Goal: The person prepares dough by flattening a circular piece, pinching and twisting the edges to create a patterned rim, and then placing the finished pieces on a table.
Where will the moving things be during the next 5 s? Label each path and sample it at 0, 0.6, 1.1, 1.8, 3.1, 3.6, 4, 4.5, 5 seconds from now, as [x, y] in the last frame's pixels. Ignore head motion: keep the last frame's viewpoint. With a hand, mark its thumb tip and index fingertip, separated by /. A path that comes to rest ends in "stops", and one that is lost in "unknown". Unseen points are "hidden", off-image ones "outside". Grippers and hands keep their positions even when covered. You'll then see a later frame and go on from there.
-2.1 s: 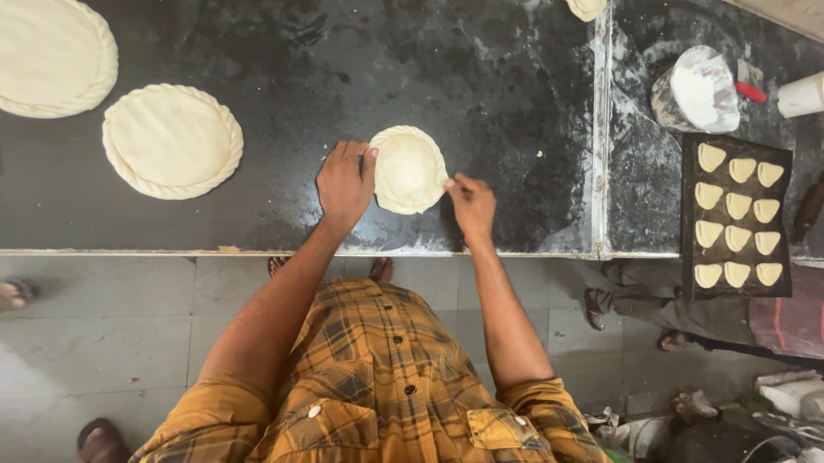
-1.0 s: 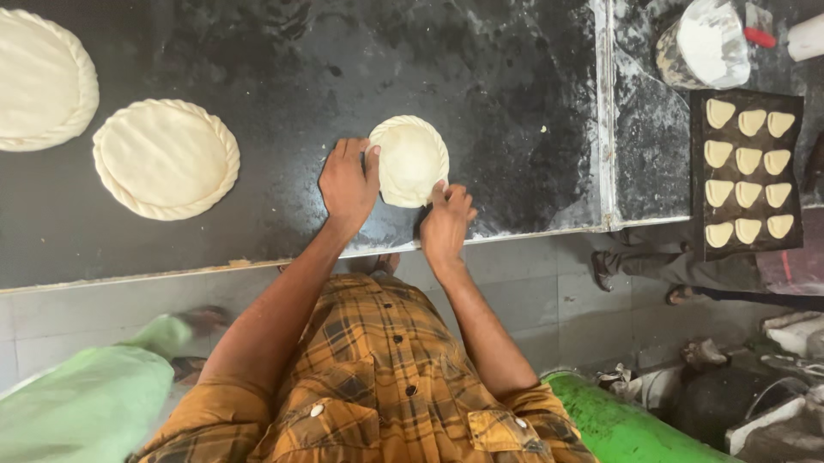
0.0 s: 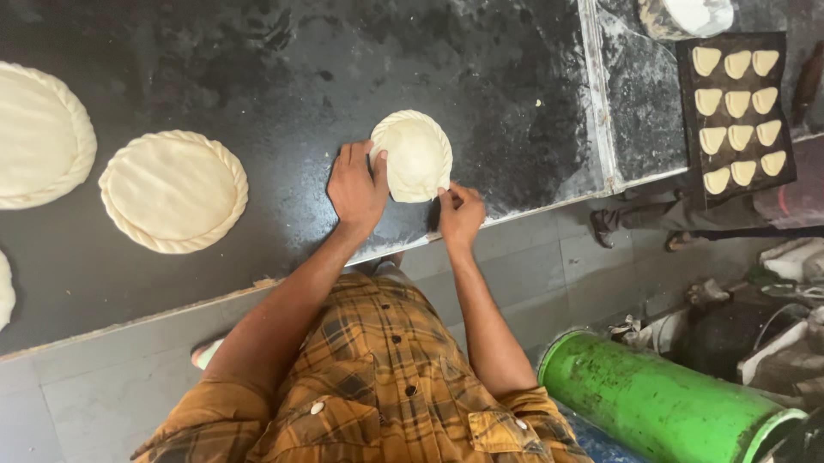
round dough piece with crimped rim: [411, 156] [418, 161] [429, 151] [429, 118] [443, 112] stops
left hand: [383, 155]/[370, 145] [406, 148]/[380, 118] [431, 143]/[411, 101] [397, 131]/[380, 117] [410, 128]/[397, 120] [411, 128]/[401, 122] stops
right hand: [440, 190]/[449, 182] [468, 184]/[475, 170] [444, 153]/[465, 137] [464, 97]/[465, 85] [477, 111]/[479, 101] [490, 120]/[495, 100] [479, 138]/[474, 123] [475, 122]/[474, 119] [471, 133]/[478, 129]

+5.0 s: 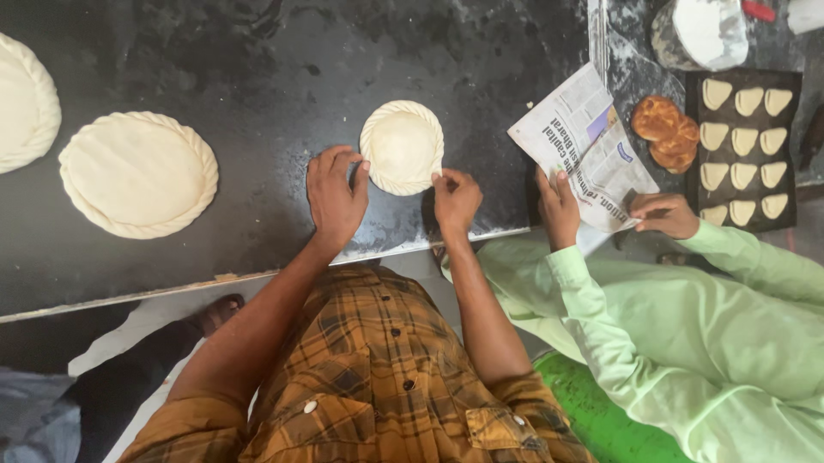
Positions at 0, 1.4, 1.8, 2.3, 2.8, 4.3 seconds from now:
left hand: [365, 166]/[359, 159] [372, 167]/[364, 158] [376, 167]/[368, 159] [417, 209]/[406, 145] [405, 194]/[400, 145] [321, 170]/[319, 158]
right hand: [435, 175]/[444, 171] [442, 193]/[432, 184] [421, 196]/[417, 195] [388, 221]/[419, 140] [388, 223]/[413, 141] [334, 213]/[370, 134]

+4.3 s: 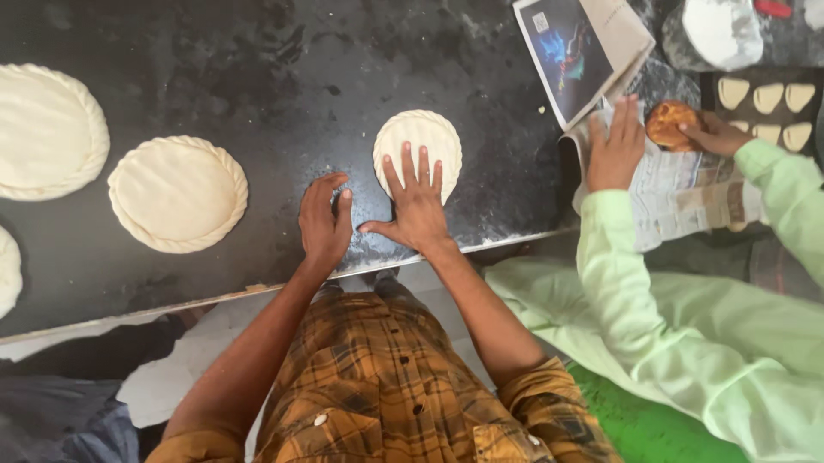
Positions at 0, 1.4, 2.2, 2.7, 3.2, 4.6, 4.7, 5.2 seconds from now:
round dough piece with crimped rim: [417, 158] [439, 162] [430, 164] [436, 145] [279, 82] outside outside outside
left hand: [346, 192]/[343, 181] [432, 131]/[423, 107] [433, 141]/[419, 108] [436, 136]/[436, 112] [242, 73]/[228, 54] outside outside outside
right hand: [360, 232]/[389, 154] [409, 251]/[431, 175] [443, 146]/[456, 98] [452, 143]/[449, 117] [318, 65]/[307, 38] outside outside outside

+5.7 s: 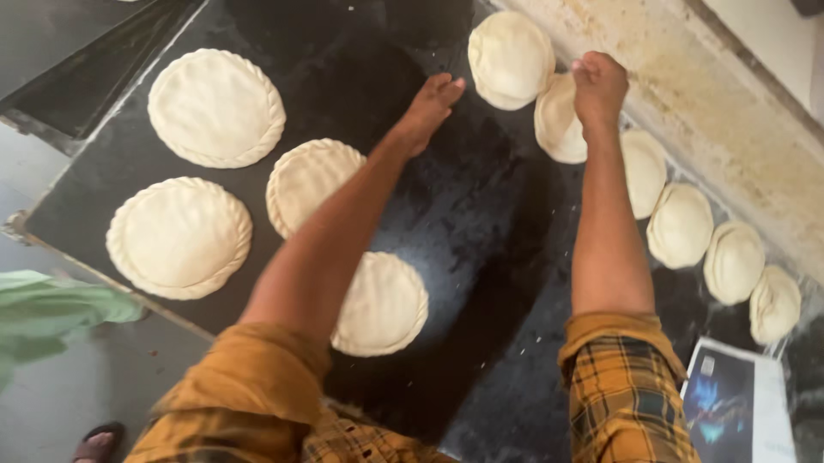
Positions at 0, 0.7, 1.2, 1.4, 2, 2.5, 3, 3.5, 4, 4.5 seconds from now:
round layered dough piece: [510, 60] [498, 51] [500, 181] [492, 287] [482, 386] [465, 393] [451, 405] [457, 398] [448, 389] [443, 392]
left hand: [458, 84]/[449, 74] [480, 69]/[461, 60] [452, 159]/[450, 147] [466, 255]/[459, 239] [442, 374]/[447, 320] [437, 383]/[439, 335] [430, 430]/[445, 357] [427, 434]/[439, 379] [472, 373]/[484, 361] [469, 370]/[473, 368]
right hand: [574, 64]/[579, 64] [511, 51]/[531, 49] [517, 159]/[529, 153] [513, 267]/[523, 270] [488, 398]/[506, 387] [429, 432]/[459, 392] [439, 428]/[475, 389] [443, 391]/[464, 353] [475, 372]/[484, 370] [468, 404]/[472, 388]

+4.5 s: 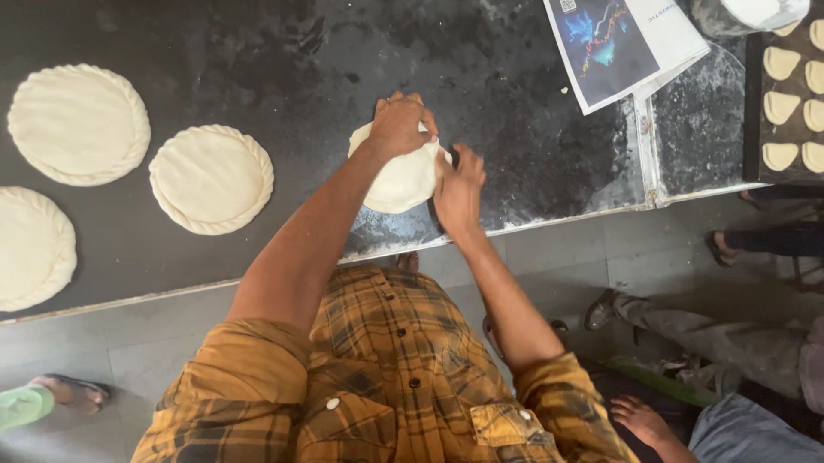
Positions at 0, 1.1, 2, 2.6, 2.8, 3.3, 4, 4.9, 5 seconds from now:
round layered dough piece: [397, 166] [401, 176] [405, 178] [408, 175] [409, 177] [411, 177] [413, 178] [428, 185] [438, 188]
left hand: [430, 138]/[433, 134] [446, 147]/[433, 139] [450, 148]/[437, 141] [450, 151]/[438, 144] [450, 151]/[439, 144] [452, 156]/[440, 147] [454, 157]/[443, 146] [453, 162]/[452, 140] [452, 157]/[445, 133]
right hand: [444, 169]/[440, 152] [447, 183]/[452, 173] [440, 214]/[439, 195] [431, 218]/[433, 201] [441, 213]/[449, 207] [425, 232]/[427, 208] [418, 237]/[424, 215] [456, 227]/[468, 221] [470, 206]/[491, 201]

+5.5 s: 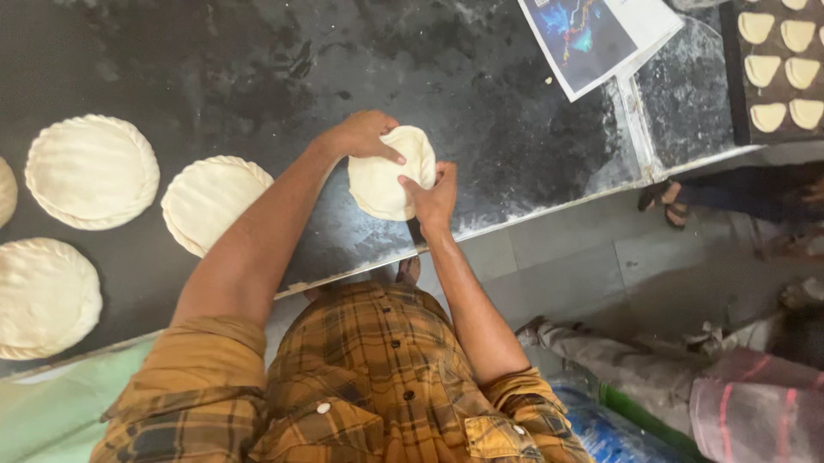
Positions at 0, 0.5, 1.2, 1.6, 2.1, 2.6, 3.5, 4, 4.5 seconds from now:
round layered dough piece: [391, 172] [420, 128] [434, 125] [431, 120] [424, 119] [427, 117] [424, 118] [421, 112] [421, 111]
left hand: [401, 161]/[396, 135] [409, 125]/[392, 110] [378, 128]/[366, 124] [379, 126]/[367, 124] [378, 127]/[366, 126] [382, 128]/[369, 130] [383, 130]/[373, 134] stops
right hand: [403, 178]/[430, 169] [431, 108]/[447, 76] [478, 118]/[481, 106] [477, 117]/[474, 113] [467, 126]/[475, 116] [470, 147]/[467, 125] [460, 150]/[469, 144] [468, 151]/[478, 143] [445, 171]/[449, 148]

